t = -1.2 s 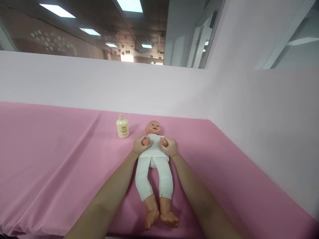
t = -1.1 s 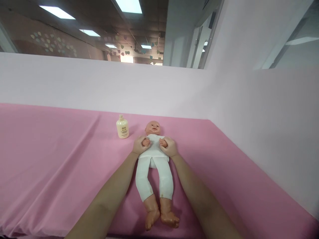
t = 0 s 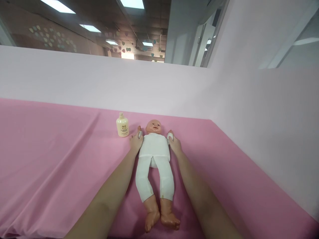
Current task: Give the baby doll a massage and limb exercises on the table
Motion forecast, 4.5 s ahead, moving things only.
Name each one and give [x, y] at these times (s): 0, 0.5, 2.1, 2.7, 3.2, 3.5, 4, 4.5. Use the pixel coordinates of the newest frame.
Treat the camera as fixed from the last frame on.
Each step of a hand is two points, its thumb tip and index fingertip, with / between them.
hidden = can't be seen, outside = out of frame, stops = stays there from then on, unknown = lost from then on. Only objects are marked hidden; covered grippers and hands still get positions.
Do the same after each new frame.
right hand: [170, 136]/[169, 135] [166, 137]/[171, 129] [167, 137]/[174, 129] [159, 143]/[160, 141] [170, 135]/[173, 128] stops

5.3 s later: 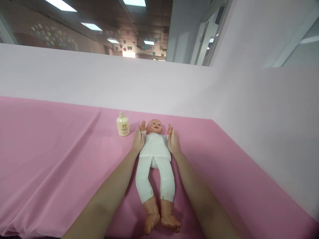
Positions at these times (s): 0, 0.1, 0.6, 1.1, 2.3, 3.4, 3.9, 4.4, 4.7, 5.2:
left hand: [145, 132]/[142, 125] [143, 132]/[139, 124] [143, 135]/[140, 129] [150, 138]/[147, 132] [143, 135]/[141, 131] [151, 141]/[150, 138] [130, 129]/[126, 129] [124, 133]/[120, 135] [121, 135]/[118, 137] [119, 138]/[120, 136]
right hand: [169, 135]/[172, 127] [169, 135]/[172, 127] [170, 136]/[172, 130] [164, 138]/[168, 131] [171, 135]/[169, 132] [159, 142]/[161, 139] [181, 132]/[183, 130] [189, 137]/[191, 139] [193, 140]/[194, 140] [196, 143]/[197, 140]

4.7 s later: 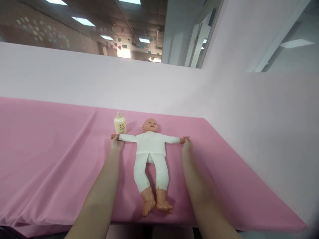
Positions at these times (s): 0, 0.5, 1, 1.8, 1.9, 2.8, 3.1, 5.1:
left hand: [119, 134]/[116, 136] [116, 137]/[118, 135] [117, 136]/[118, 135] [130, 134]/[126, 130] [136, 135]/[132, 130] [131, 135]/[127, 130] [122, 135]/[123, 133] [135, 135]/[132, 130]
right hand: [186, 137]/[187, 137] [188, 140]/[189, 138] [171, 153]/[178, 144] [171, 184]/[162, 189] [171, 172]/[163, 177] [176, 176]/[165, 178] [176, 193]/[163, 191] [181, 165]/[171, 172]

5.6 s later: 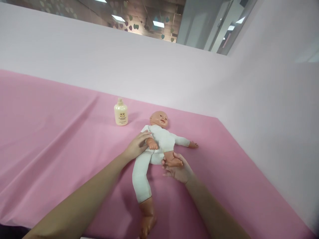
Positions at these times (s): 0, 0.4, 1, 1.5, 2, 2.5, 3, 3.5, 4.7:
left hand: [149, 144]/[153, 137] [136, 128]/[135, 124] [119, 127]/[120, 125] [145, 137]/[143, 129] [148, 142]/[149, 135] [122, 127]/[121, 126] [120, 127]/[119, 126] [146, 138]/[147, 131] [120, 128]/[120, 129]
right hand: [172, 152]/[164, 158] [179, 180]/[164, 183] [187, 212]/[166, 207] [176, 152]/[167, 154] [172, 153]/[162, 156] [183, 199]/[167, 202] [181, 211]/[168, 208] [180, 154]/[169, 160] [179, 206]/[168, 202]

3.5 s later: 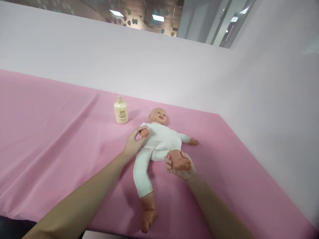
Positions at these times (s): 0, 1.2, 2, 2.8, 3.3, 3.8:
left hand: [147, 136]/[147, 128] [120, 126]/[121, 127] [147, 137]/[147, 129] [139, 128]/[136, 123] [120, 126]/[124, 126] [134, 125]/[133, 121]
right hand: [181, 151]/[170, 157] [179, 202]/[169, 198] unknown

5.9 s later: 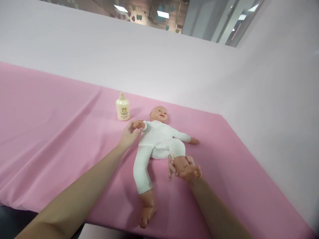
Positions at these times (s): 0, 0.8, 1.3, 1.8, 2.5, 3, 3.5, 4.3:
left hand: [142, 128]/[141, 122] [132, 120]/[131, 116] [117, 122]/[123, 121] [142, 127]/[140, 121] [143, 129]/[142, 122] [116, 123]/[121, 123] [124, 118]/[126, 116] [152, 139]/[153, 131]
right hand: [185, 153]/[173, 162] [181, 164]/[168, 170] [174, 194]/[164, 190] unknown

